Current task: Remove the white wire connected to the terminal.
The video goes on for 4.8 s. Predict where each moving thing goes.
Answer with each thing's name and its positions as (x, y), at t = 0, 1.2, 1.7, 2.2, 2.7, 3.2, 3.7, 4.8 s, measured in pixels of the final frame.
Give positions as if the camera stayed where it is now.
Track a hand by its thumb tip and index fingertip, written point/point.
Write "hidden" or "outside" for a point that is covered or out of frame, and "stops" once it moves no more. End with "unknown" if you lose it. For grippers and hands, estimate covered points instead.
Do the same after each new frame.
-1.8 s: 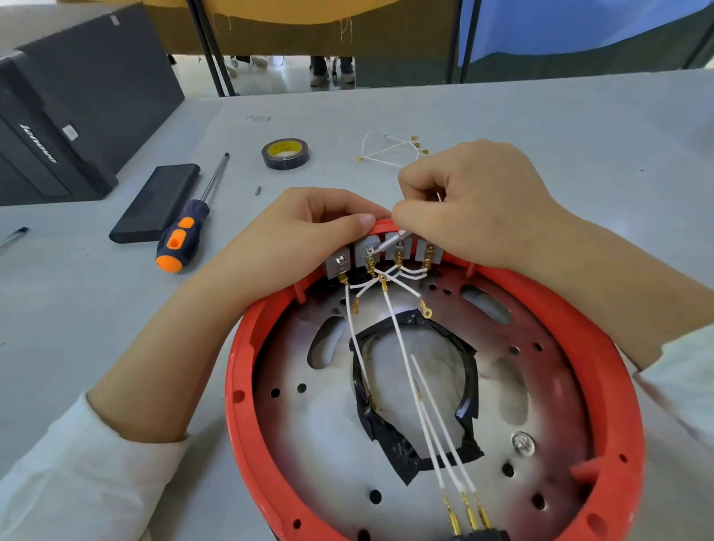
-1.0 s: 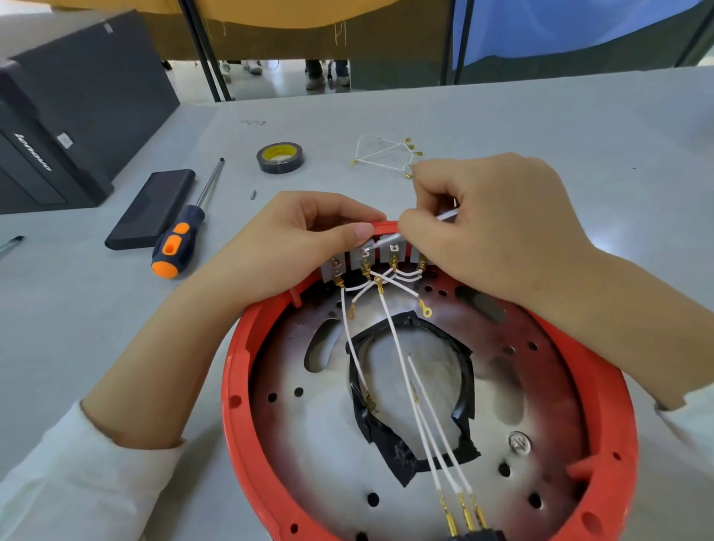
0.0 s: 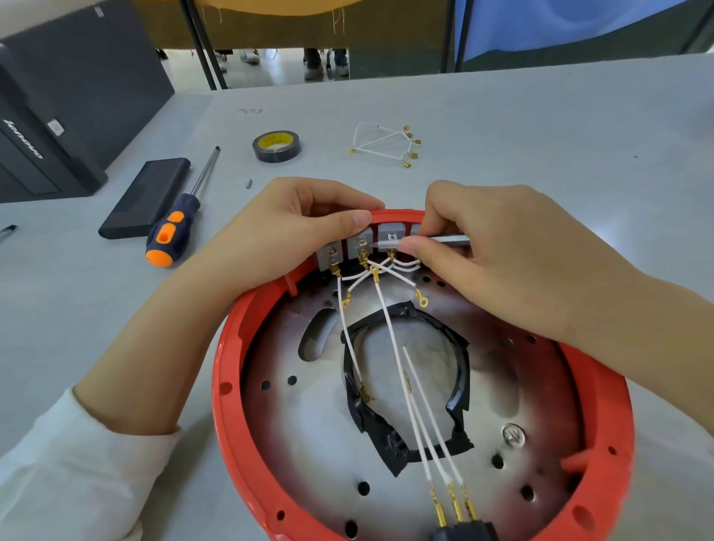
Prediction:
slim silver precision screwdriver: (430, 240) (392, 231) (394, 229) (386, 236) (387, 233) (390, 231) (382, 234) (433, 180)
short white wire with brass terminals: (399, 277) (399, 277) (399, 277) (399, 277) (399, 277) (399, 277) (385, 290) (442, 291)
right hand: (401, 239)/(428, 242) (392, 191)/(437, 206) (414, 187)/(439, 203) (401, 195)/(435, 212) (411, 186)/(431, 206) (403, 191)/(438, 203) (389, 196)/(421, 197) (394, 163)/(415, 172)

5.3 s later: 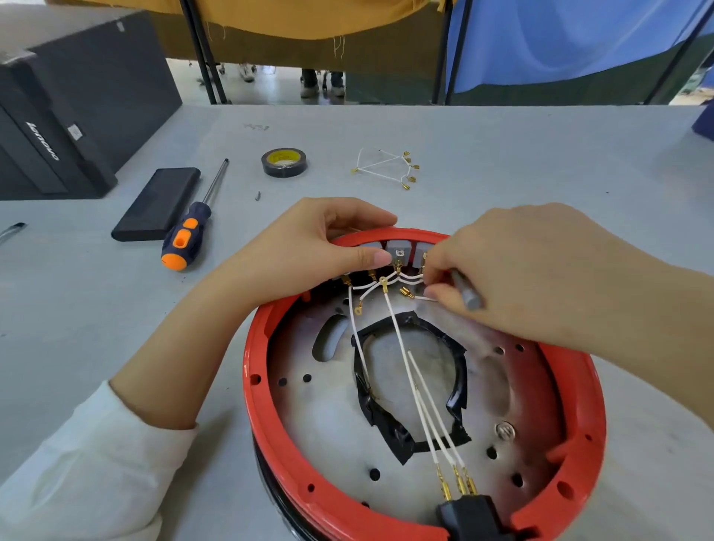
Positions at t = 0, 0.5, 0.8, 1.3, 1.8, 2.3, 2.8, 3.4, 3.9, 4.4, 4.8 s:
round red appliance base with metal plate: (424, 390) (424, 391) (424, 392) (422, 391) (422, 390) (429, 383) (427, 388) (429, 386) (408, 399) (415, 392) (415, 387)
slim silver precision screwdriver: (462, 284) (458, 308) (472, 287) (484, 266) (503, 158) (439, 167) (473, 162) (460, 219) (456, 230) (456, 230) (457, 222)
short white wire with brass terminals: (427, 298) (425, 302) (435, 287) (447, 264) (441, 182) (405, 190) (400, 198) stops
left hand: (392, 255)/(401, 218) (392, 255)/(403, 221) (391, 255)/(402, 222) (391, 256)/(401, 221) (391, 255)/(400, 221) (392, 253)/(401, 219) (392, 254)/(402, 220) (392, 249)/(402, 222) (370, 265)/(386, 245) (364, 250)/(391, 238) (368, 247)/(399, 224)
right hand: (428, 281)/(424, 277) (435, 312)/(443, 311) (446, 301)/(448, 293) (462, 276)/(458, 272) (445, 170)/(455, 184) (410, 182)/(416, 183) (439, 128)/(412, 168) (414, 193)/(466, 221) (404, 225)/(450, 231) (432, 233)/(461, 230) (440, 233)/(456, 228)

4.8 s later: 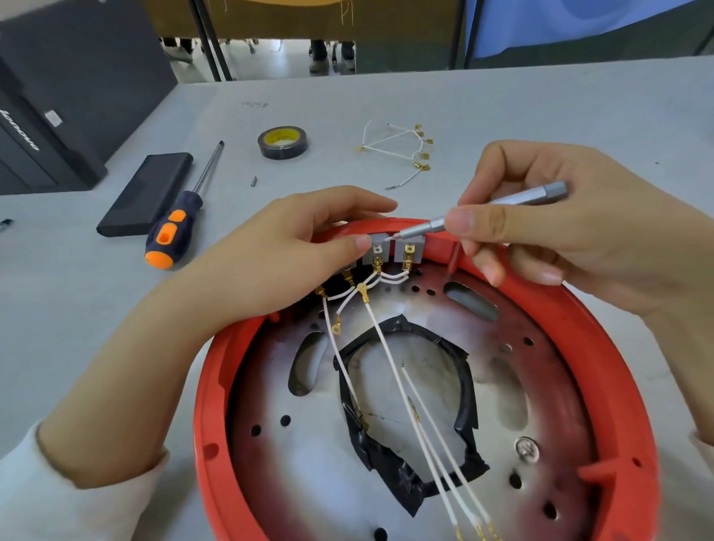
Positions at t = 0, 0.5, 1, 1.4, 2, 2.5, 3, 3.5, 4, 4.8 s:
slim silver precision screwdriver: (477, 212) (478, 208) (469, 232) (459, 234) (456, 239) (440, 216) (416, 219) (419, 219) (448, 220) (424, 223)
right hand: (455, 226)/(476, 219) (458, 202)/(470, 213) (432, 235)/(446, 241) (418, 234)/(438, 241) (415, 243)/(438, 251) (384, 207)/(432, 226) (386, 204)/(431, 211) (392, 198)/(435, 209) (403, 205)/(447, 222) (403, 202)/(448, 217)

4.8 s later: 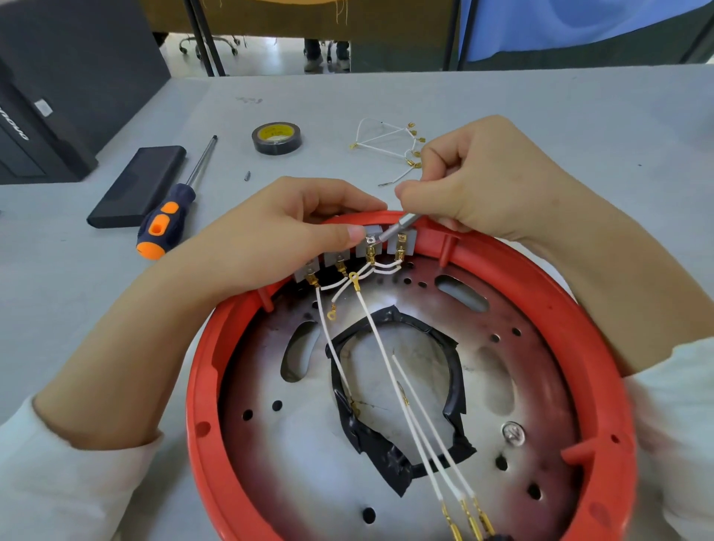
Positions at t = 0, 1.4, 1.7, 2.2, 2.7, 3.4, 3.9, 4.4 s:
slim silver precision screwdriver: (415, 215) (425, 219) (429, 220) (433, 223) (442, 217) (422, 227) (420, 232) (434, 218)
left hand: (363, 234)/(392, 209) (366, 240)/(396, 217) (368, 240)/(399, 214) (368, 239)/(400, 215) (368, 240)/(400, 216) (366, 239)/(399, 215) (371, 246)/(406, 223) (374, 245)/(406, 219)
right hand: (395, 196)/(438, 210) (402, 199)/(447, 210) (413, 193)/(452, 209) (413, 198)/(455, 216) (420, 183)/(457, 208) (416, 196)/(464, 210) (404, 214)/(448, 215) (404, 189)/(452, 208)

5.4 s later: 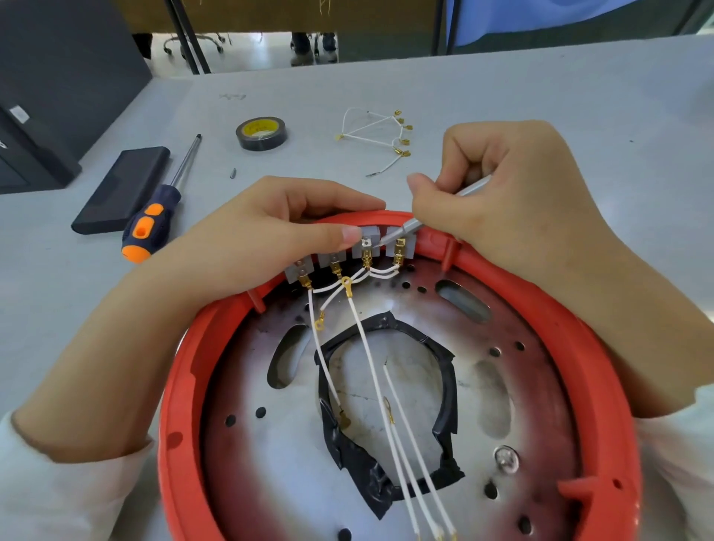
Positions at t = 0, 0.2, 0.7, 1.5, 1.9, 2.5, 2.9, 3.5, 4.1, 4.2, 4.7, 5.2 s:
round red appliance base with metal plate: (399, 404) (400, 405) (401, 405) (402, 406) (402, 406) (408, 389) stops
slim silver precision screwdriver: (433, 214) (432, 213) (431, 215) (430, 215) (415, 217) (438, 199) (433, 190) (425, 209) (422, 210) (420, 210) (401, 209) (410, 203)
left hand: (359, 237)/(391, 208) (359, 235)/(390, 208) (359, 237)/(390, 206) (361, 237)/(393, 208) (360, 238)/(392, 209) (347, 226)/(378, 199) stops
right hand: (406, 181)/(453, 206) (405, 181)/(452, 205) (406, 182)/(454, 204) (403, 186)/(456, 205) (401, 188)/(451, 188) (396, 161)/(459, 188) (391, 167)/(446, 184) (380, 192)/(431, 206) (382, 193)/(433, 209) (384, 191)/(436, 206) (384, 194)/(427, 193) (393, 174)/(436, 183)

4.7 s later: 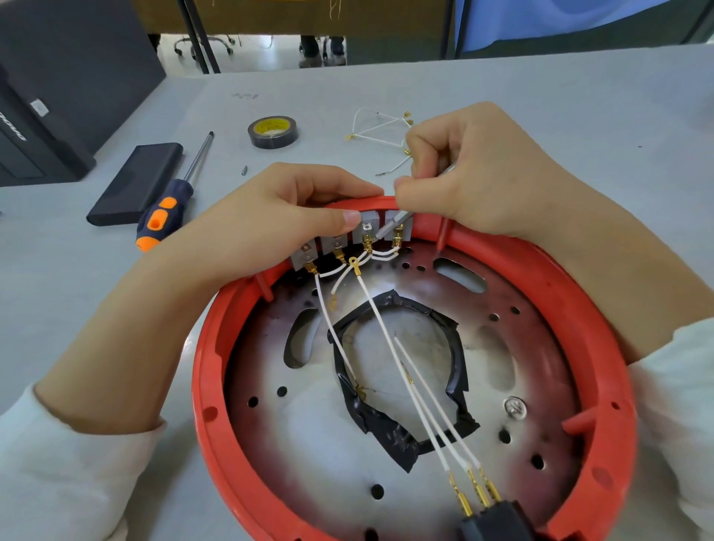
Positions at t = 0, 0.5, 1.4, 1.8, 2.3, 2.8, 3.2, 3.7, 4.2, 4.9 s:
round red appliance base with metal plate: (414, 377) (416, 377) (415, 377) (414, 378) (416, 379) (419, 377) (407, 368) (394, 381) (386, 381) (386, 376)
slim silver precision screwdriver: (412, 205) (421, 199) (412, 197) (408, 200) (427, 202) (432, 214) (458, 161) (425, 203) (418, 203) (406, 196)
left hand: (360, 219)/(391, 195) (358, 221)/(389, 194) (358, 219)/(390, 194) (358, 220)/(387, 194) (356, 219)/(384, 196) (355, 220)/(384, 196) (342, 214)/(370, 195) (351, 213)/(380, 197) (353, 213)/(384, 200) (355, 212)/(386, 200)
right hand: (395, 191)/(439, 190) (405, 171)/(447, 180) (401, 180)/(441, 174) (394, 185)/(435, 172) (402, 173)/(448, 189) (397, 194)/(447, 204) (428, 118)/(486, 154) (402, 171)/(444, 194) (385, 175)/(427, 200) (378, 173)/(419, 187)

